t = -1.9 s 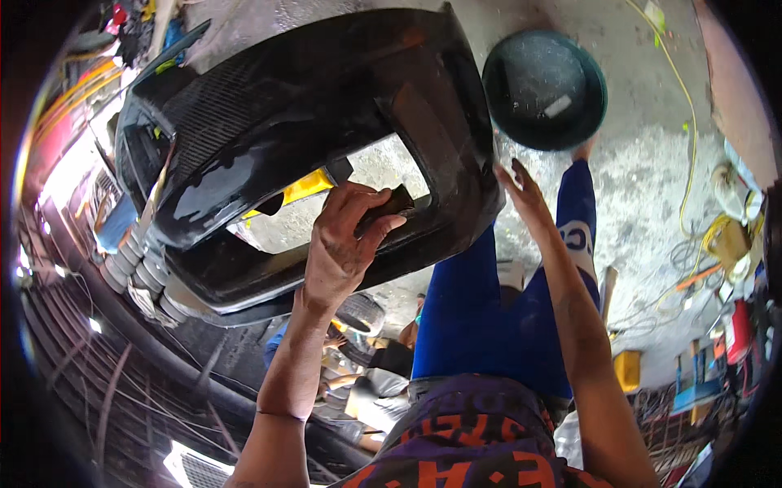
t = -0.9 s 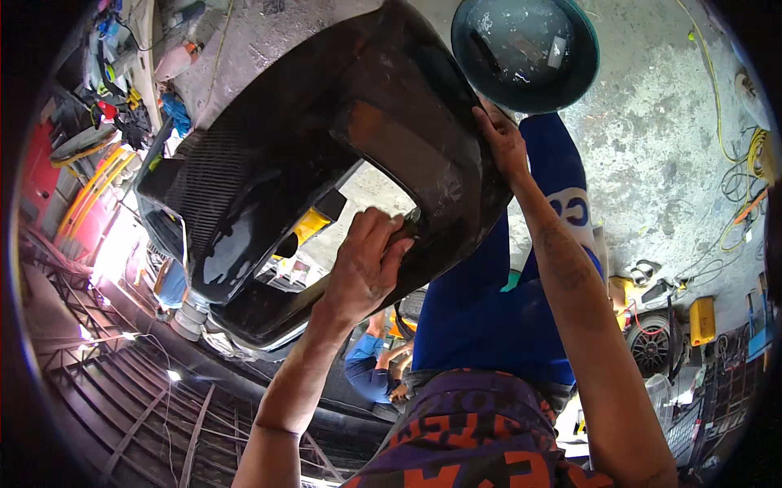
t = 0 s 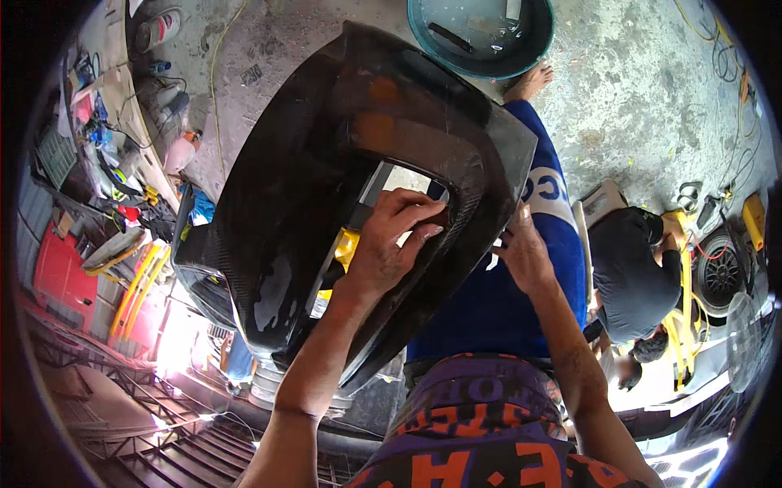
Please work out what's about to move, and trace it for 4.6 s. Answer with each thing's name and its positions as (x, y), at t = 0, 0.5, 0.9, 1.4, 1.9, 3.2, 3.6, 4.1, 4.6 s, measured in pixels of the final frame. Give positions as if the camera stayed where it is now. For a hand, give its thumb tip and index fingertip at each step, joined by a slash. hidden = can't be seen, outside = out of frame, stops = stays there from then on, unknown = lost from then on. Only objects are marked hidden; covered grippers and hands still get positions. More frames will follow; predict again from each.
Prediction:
black sandpaper-wrapped sanding block: (430, 217) (438, 206) stops
right hand: (525, 206)/(508, 196) (501, 194)/(470, 182) (491, 197)/(469, 192) stops

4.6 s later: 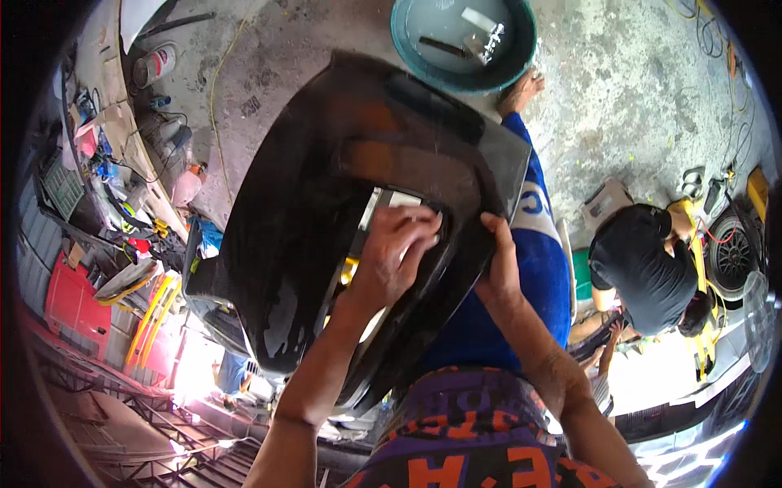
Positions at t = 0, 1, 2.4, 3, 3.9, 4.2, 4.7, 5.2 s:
black sandpaper-wrapped sanding block: (434, 222) (431, 227) (418, 220) (388, 363) (277, 453) (269, 462) (268, 475) (262, 452)
left hand: (430, 238)/(436, 226) (427, 235)/(436, 224) (418, 235)/(421, 223) (366, 401)/(384, 359) (289, 459)/(247, 438) (278, 466)/(236, 448) (267, 486)/(232, 464) (260, 456)/(256, 451)
right hand: (487, 215)/(466, 209) (488, 213)/(467, 211) (496, 213)/(472, 212) (408, 360)/(407, 330) (290, 462)/(278, 442) (278, 466)/(271, 456) (253, 472)/(256, 460) (255, 453)/(244, 440)

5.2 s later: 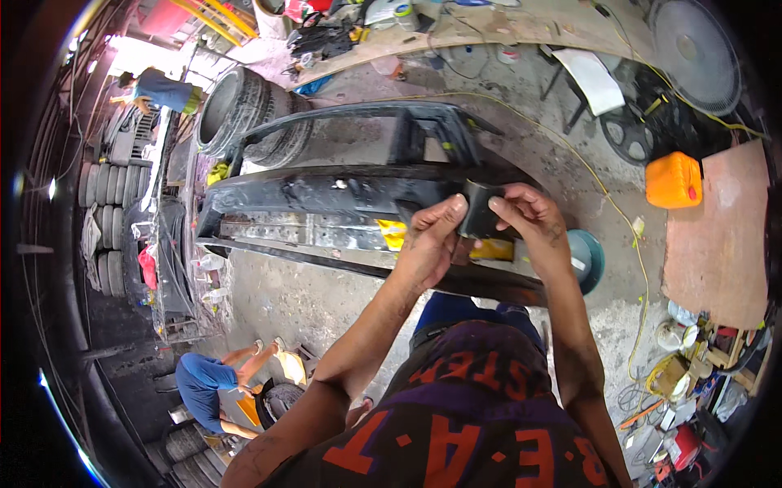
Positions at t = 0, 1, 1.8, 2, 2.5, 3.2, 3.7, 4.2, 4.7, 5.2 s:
black sandpaper-wrapped sanding block: (480, 210) (295, 178) (456, 186) (478, 190) (503, 193) (466, 202) (449, 206) (435, 210) (338, 181) (338, 184)
small dark sandpaper scrap: (340, 184) (390, 174) (558, 305) (558, 301) (559, 294) (564, 287) (546, 280) (557, 269) (459, 194) (397, 189)
left hand: (456, 200)/(479, 202) (285, 169)/(296, 162) (453, 171)/(457, 163) (481, 175)/(480, 169) (506, 178)/(504, 174) (464, 190)/(466, 179) (443, 193)/(448, 184) (429, 197)/(435, 188) (337, 175)/(334, 157) (335, 181)/(334, 163)
right hand: (493, 205)/(497, 195) (389, 184)/(393, 179) (556, 307)/(558, 305) (556, 301)/(556, 299) (555, 296)/(556, 292) (560, 287)/(562, 285) (546, 272)/(544, 272) (554, 275)/(554, 270) (450, 196)/(451, 190) (391, 203)/(395, 182)

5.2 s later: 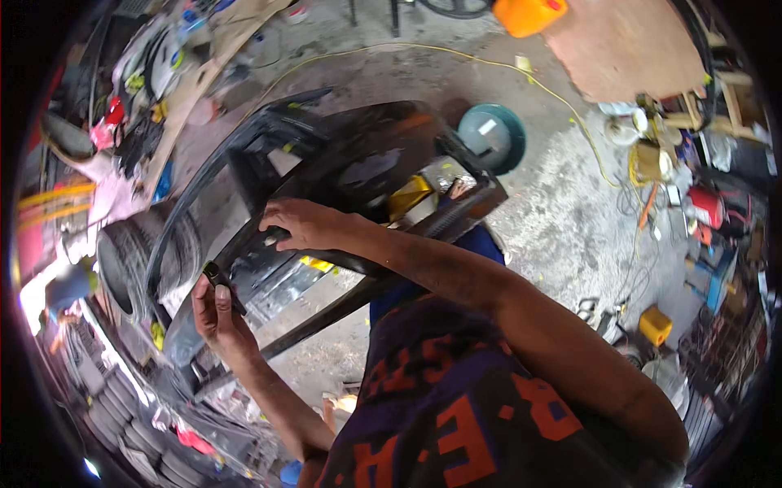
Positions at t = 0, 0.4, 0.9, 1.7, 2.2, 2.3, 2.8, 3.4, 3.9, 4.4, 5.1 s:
black sandpaper-wrapped sanding block: (224, 287) (418, 143) (486, 136) (491, 132) (466, 169) (465, 175) (463, 173) (458, 175) (471, 187) (472, 184) (467, 168)
left hand: (218, 288)/(204, 273) (423, 155)/(420, 127) (487, 137)/(485, 133) (485, 132)/(484, 128) (472, 177)/(469, 165) (468, 182)/(467, 169) (468, 179)/(467, 169) (463, 182)/(463, 171) (473, 189)/(475, 182) (471, 189)/(473, 183) (472, 174)/(473, 167)
right hand: (282, 250)/(268, 230) (496, 174)/(507, 163) (512, 194)/(519, 190) (482, 160)/(478, 152) (475, 187)/(478, 163) (474, 189)/(479, 163) (502, 189)/(499, 171) (499, 206)/(482, 187) (504, 199)/(489, 199) (495, 198)/(482, 194) (497, 195)/(485, 198)

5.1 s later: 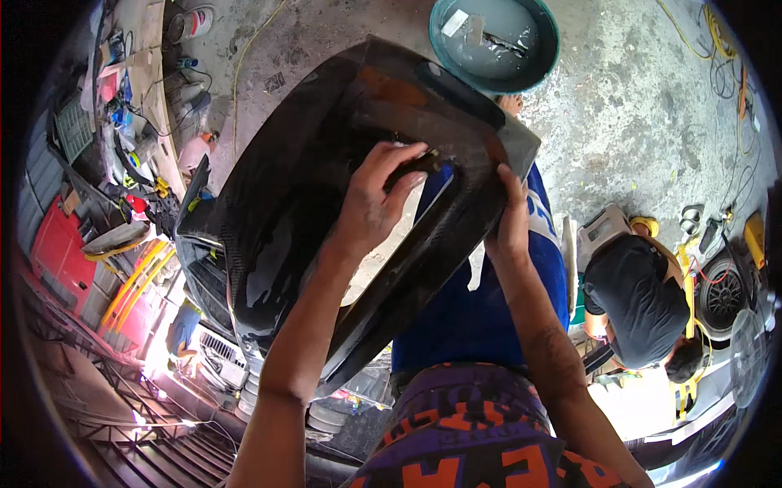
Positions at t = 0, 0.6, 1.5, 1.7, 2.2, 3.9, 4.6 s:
black sandpaper-wrapped sanding block: (415, 166) (440, 179) (435, 187) (418, 168) (438, 184) (443, 176) (440, 177)
left hand: (426, 175)/(429, 155) (442, 179)/(450, 165) (443, 186)/(451, 175) (433, 172)/(438, 155) (439, 185)/(443, 181) (442, 182)/(447, 176) (432, 182)/(439, 174)
right hand: (505, 168)/(499, 159) (493, 191)/(482, 173) (484, 193)/(479, 176) stops

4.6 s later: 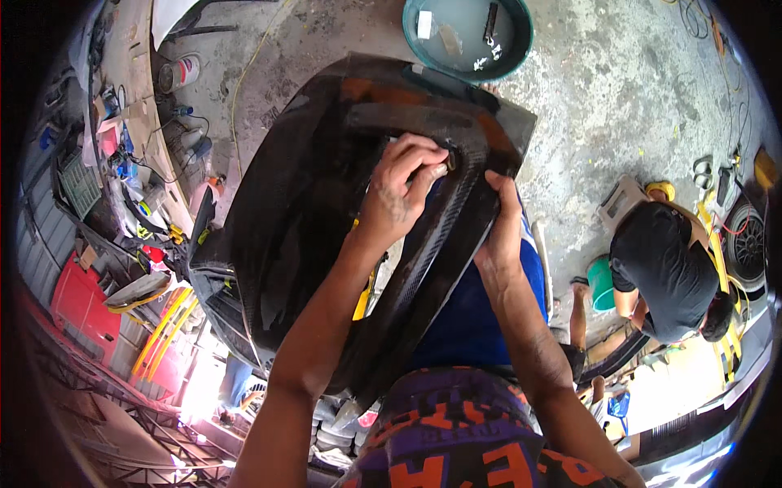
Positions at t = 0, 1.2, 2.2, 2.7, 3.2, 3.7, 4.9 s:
black sandpaper-wrapped sanding block: (440, 163) (443, 165) (441, 170) (439, 174) (442, 173) (421, 181) (423, 159)
left hand: (433, 170)/(438, 162) (436, 168)/(439, 162) (442, 171)/(444, 166) (445, 173)/(446, 167) (442, 175)/(443, 170) (413, 148)/(428, 150) (402, 148)/(408, 123)
right hand: (490, 177)/(480, 164) (489, 175)/(479, 164) (487, 176)/(479, 164) (486, 175)/(478, 164) (489, 175)/(480, 164) (518, 188)/(517, 183) (442, 146)/(446, 122)

